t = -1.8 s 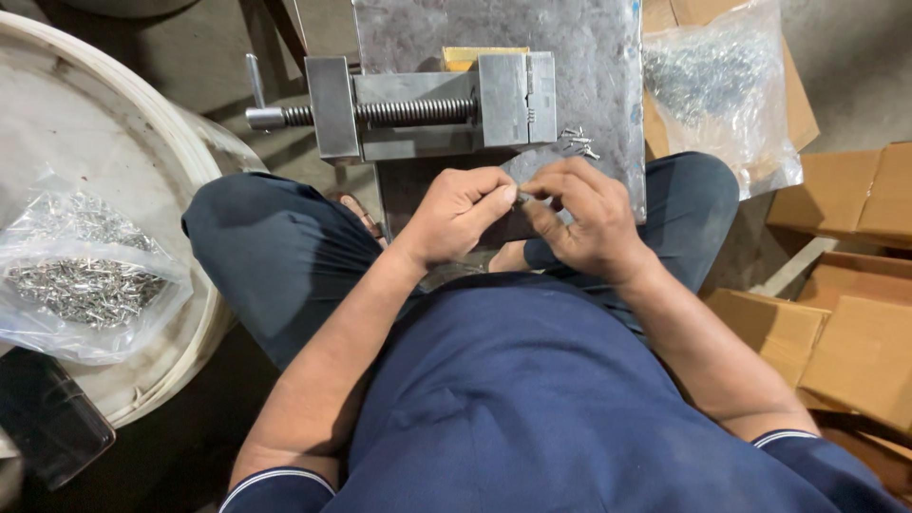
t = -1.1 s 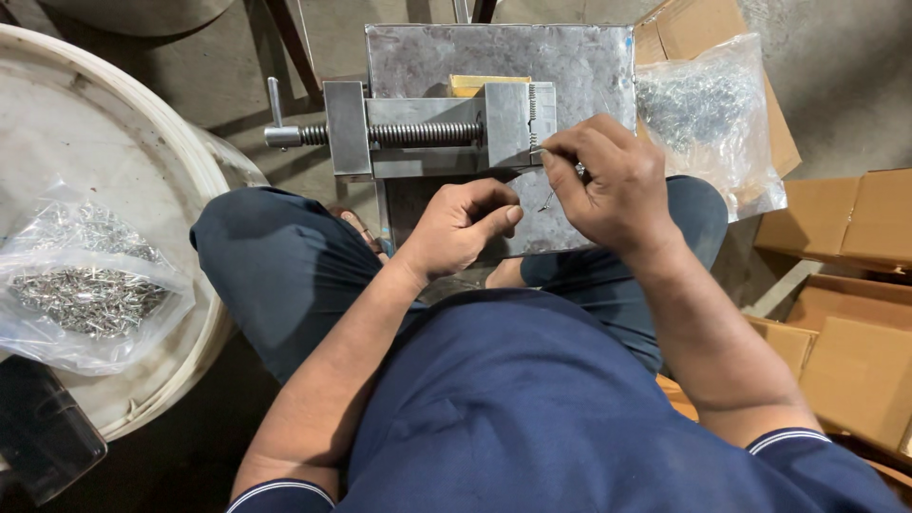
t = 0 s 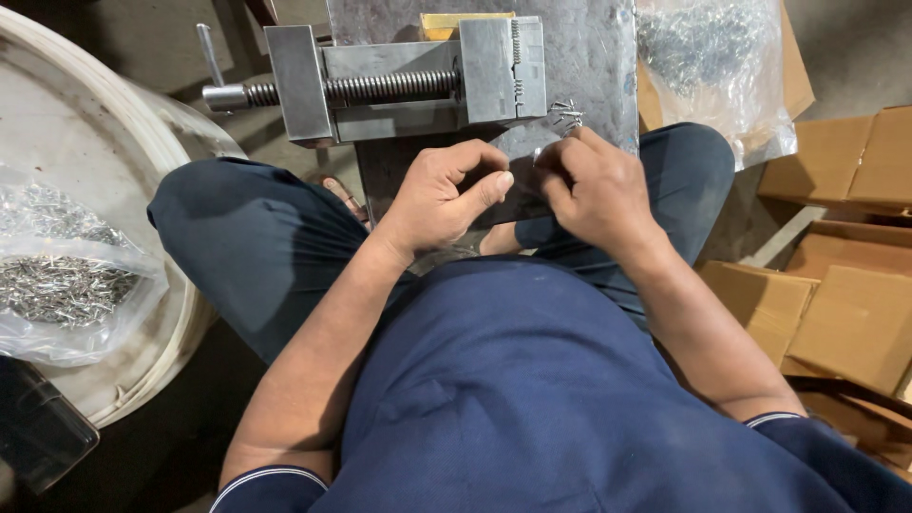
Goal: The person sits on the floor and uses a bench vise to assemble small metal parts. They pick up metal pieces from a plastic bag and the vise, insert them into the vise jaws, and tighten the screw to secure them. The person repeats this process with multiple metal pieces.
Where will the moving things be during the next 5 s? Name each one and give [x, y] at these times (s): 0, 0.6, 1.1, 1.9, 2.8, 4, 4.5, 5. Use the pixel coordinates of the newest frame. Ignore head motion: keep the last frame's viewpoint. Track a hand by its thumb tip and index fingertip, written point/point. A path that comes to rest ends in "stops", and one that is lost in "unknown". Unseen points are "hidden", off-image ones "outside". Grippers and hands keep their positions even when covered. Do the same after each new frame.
small metal pin: [537, 152] [517, 169] [511, 174] [517, 96] hidden hidden hidden hidden
left hand: [510, 179]/[508, 174] [506, 174]/[502, 183] [502, 175]/[499, 184] [493, 163]/[493, 176] [491, 167]/[494, 184] [493, 172]/[495, 173] [501, 181]/[500, 176] [509, 183]/[506, 178]
right hand: [542, 173]/[549, 164] [536, 165]/[529, 168] [522, 176]/[526, 170] [525, 97]/[533, 92] [517, 159]/[525, 150] [585, 86]/[581, 70] [523, 196]/[545, 123] [571, 164]/[567, 148]

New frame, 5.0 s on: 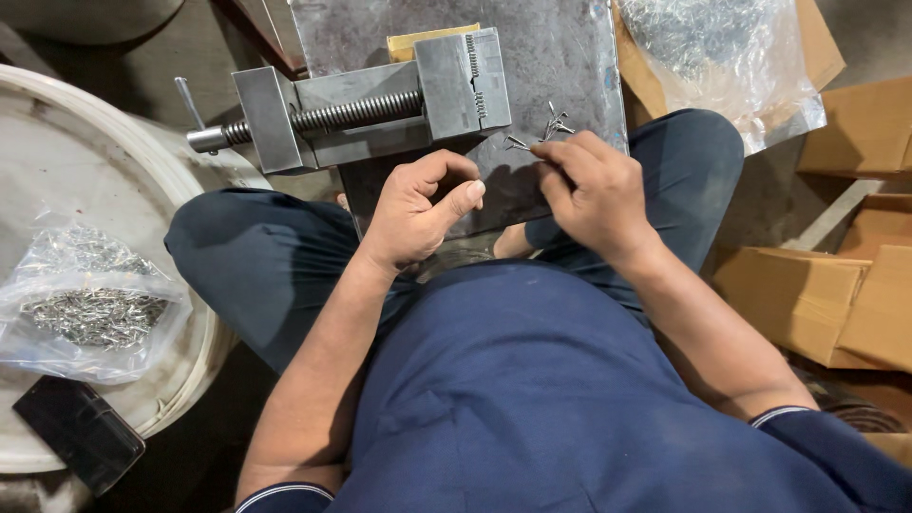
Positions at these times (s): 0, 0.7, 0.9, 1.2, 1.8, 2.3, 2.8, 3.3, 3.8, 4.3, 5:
small metal pin: [522, 147] [496, 161] [489, 162] [479, 164] [477, 138] [474, 109] [470, 99] [464, 102] hidden hidden hidden
left hand: [480, 190]/[479, 186] [493, 200]/[487, 172] [493, 194]/[487, 174] [477, 181]/[476, 179] [470, 183]/[473, 167] [474, 184]/[472, 179] [474, 186]/[473, 181] [464, 188]/[464, 186] [408, 168]/[410, 166] [422, 171]/[426, 163] [461, 193]/[457, 187]
right hand: [545, 166]/[539, 150] [518, 156]/[516, 154] [498, 159]/[498, 159] [493, 160]/[489, 157] [508, 146]/[512, 135] [486, 108]/[490, 100] [483, 101]/[487, 94] [476, 115]/[474, 101] [448, 130]/[447, 90] [457, 210]/[478, 122] [533, 156]/[536, 144]

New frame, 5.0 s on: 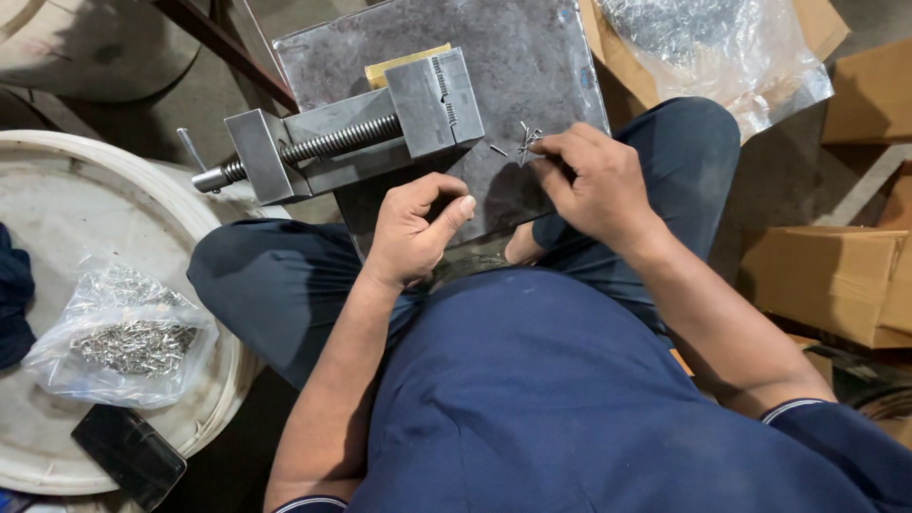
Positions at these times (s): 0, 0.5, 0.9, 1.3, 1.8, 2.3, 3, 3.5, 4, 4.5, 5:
small metal pin: hidden hidden hidden hidden [457, 194] [457, 197] [462, 196] [455, 139] [433, 133] hidden hidden
left hand: [470, 205]/[466, 200] [464, 206]/[460, 198] [456, 206]/[453, 198] [463, 211]/[457, 192] [459, 216]/[455, 208] [458, 214]/[446, 212] [449, 209]/[448, 207] [456, 208]/[446, 177] [451, 207]/[443, 183] [456, 207]/[447, 187] [469, 204]/[459, 187]
right hand: [538, 161]/[539, 150] [495, 145]/[491, 135] [483, 139]/[491, 132] [485, 158]/[489, 159] [468, 185]/[469, 188] [471, 199]/[470, 192] [479, 201]/[478, 188] [466, 141]/[474, 132] [450, 134]/[444, 124] [545, 151]/[543, 140] [523, 153]/[527, 146]

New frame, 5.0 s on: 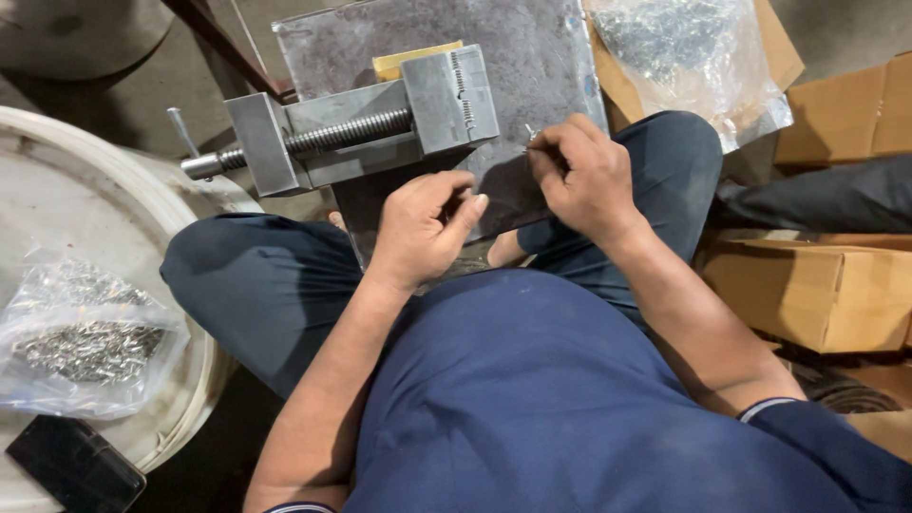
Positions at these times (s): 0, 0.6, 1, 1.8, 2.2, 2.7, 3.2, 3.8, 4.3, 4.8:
small metal pin: [526, 148] [487, 186] [479, 194] [468, 123] hidden hidden hidden hidden hidden hidden
small metal pin: hidden hidden hidden hidden hidden hidden [522, 174] [494, 196] [485, 164] [474, 123]
left hand: [484, 200]/[473, 182] [477, 209]/[476, 204] [471, 213]/[476, 203] [475, 206]/[471, 186] [479, 208]/[474, 189] [466, 206]/[460, 193] [506, 213]/[497, 191] [488, 222]/[480, 220] [480, 218]/[476, 215] [479, 213]/[476, 204]
right hand: [534, 152]/[539, 146] [497, 190]/[499, 182] [491, 193]/[494, 183] [486, 124]/[483, 116] [567, 139]/[567, 130] [544, 155]/[553, 152] [533, 182]/[527, 179] [505, 203]/[503, 188] [504, 175]/[507, 164] [488, 124]/[488, 116]

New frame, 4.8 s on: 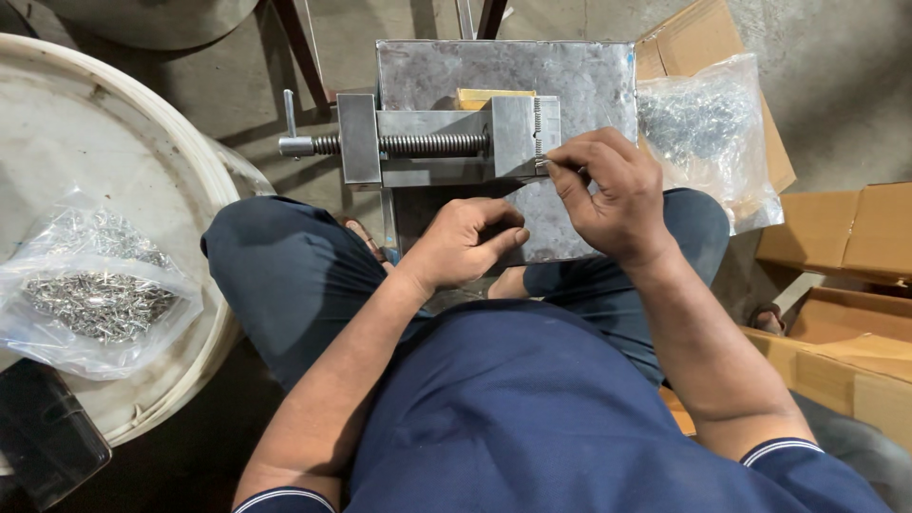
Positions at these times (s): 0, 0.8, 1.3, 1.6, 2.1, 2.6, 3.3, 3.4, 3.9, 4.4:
small metal pin: hidden hidden [575, 194] [577, 191] [537, 220] [546, 159] hidden hidden hidden hidden
left hand: [523, 237]/[520, 228] [523, 239]/[518, 230] [526, 240]/[521, 230] [537, 238]/[530, 222] [520, 234]/[518, 233] [527, 229]/[527, 209] [527, 229]/[523, 208] [525, 229]/[521, 210] [530, 234]/[527, 216] [530, 233]/[530, 213]
right hand: [553, 162]/[556, 156] [611, 198]/[614, 189] [581, 193]/[589, 189] [578, 197]/[587, 196] [546, 218]/[550, 214] [559, 158]/[564, 154] [589, 163]/[592, 156] [603, 173]/[605, 165] [586, 206]/[590, 198] [577, 205]/[580, 202]

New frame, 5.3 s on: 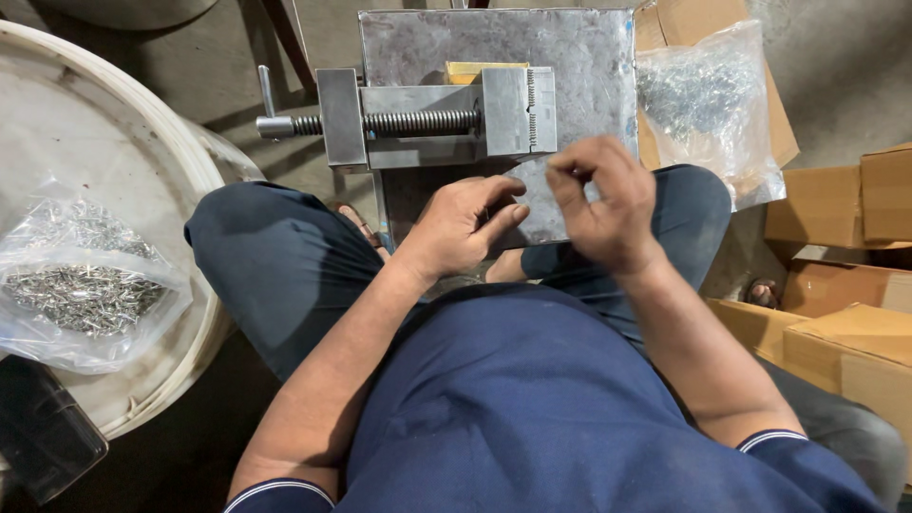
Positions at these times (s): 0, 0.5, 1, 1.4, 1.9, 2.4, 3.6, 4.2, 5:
small metal pin: [547, 158] [532, 143] hidden hidden hidden hidden hidden hidden hidden
small metal pin: hidden hidden hidden [569, 171] [561, 189] [522, 197] [526, 150] hidden hidden
left hand: [522, 210]/[521, 191] [521, 213]/[521, 184] [519, 216]/[517, 189] [523, 217]/[521, 191] [528, 215]/[523, 184] [518, 211]/[516, 202] [523, 219]/[528, 160] [520, 217]/[521, 165] [525, 221]/[525, 188]
right hand: [551, 168]/[557, 162] [541, 147]/[543, 140] [598, 174]/[601, 165] [578, 184]/[580, 173] [568, 186]/[566, 186] [537, 196]/[535, 197] [534, 150]/[536, 142] [569, 151]/[579, 129] [579, 169]/[584, 158]

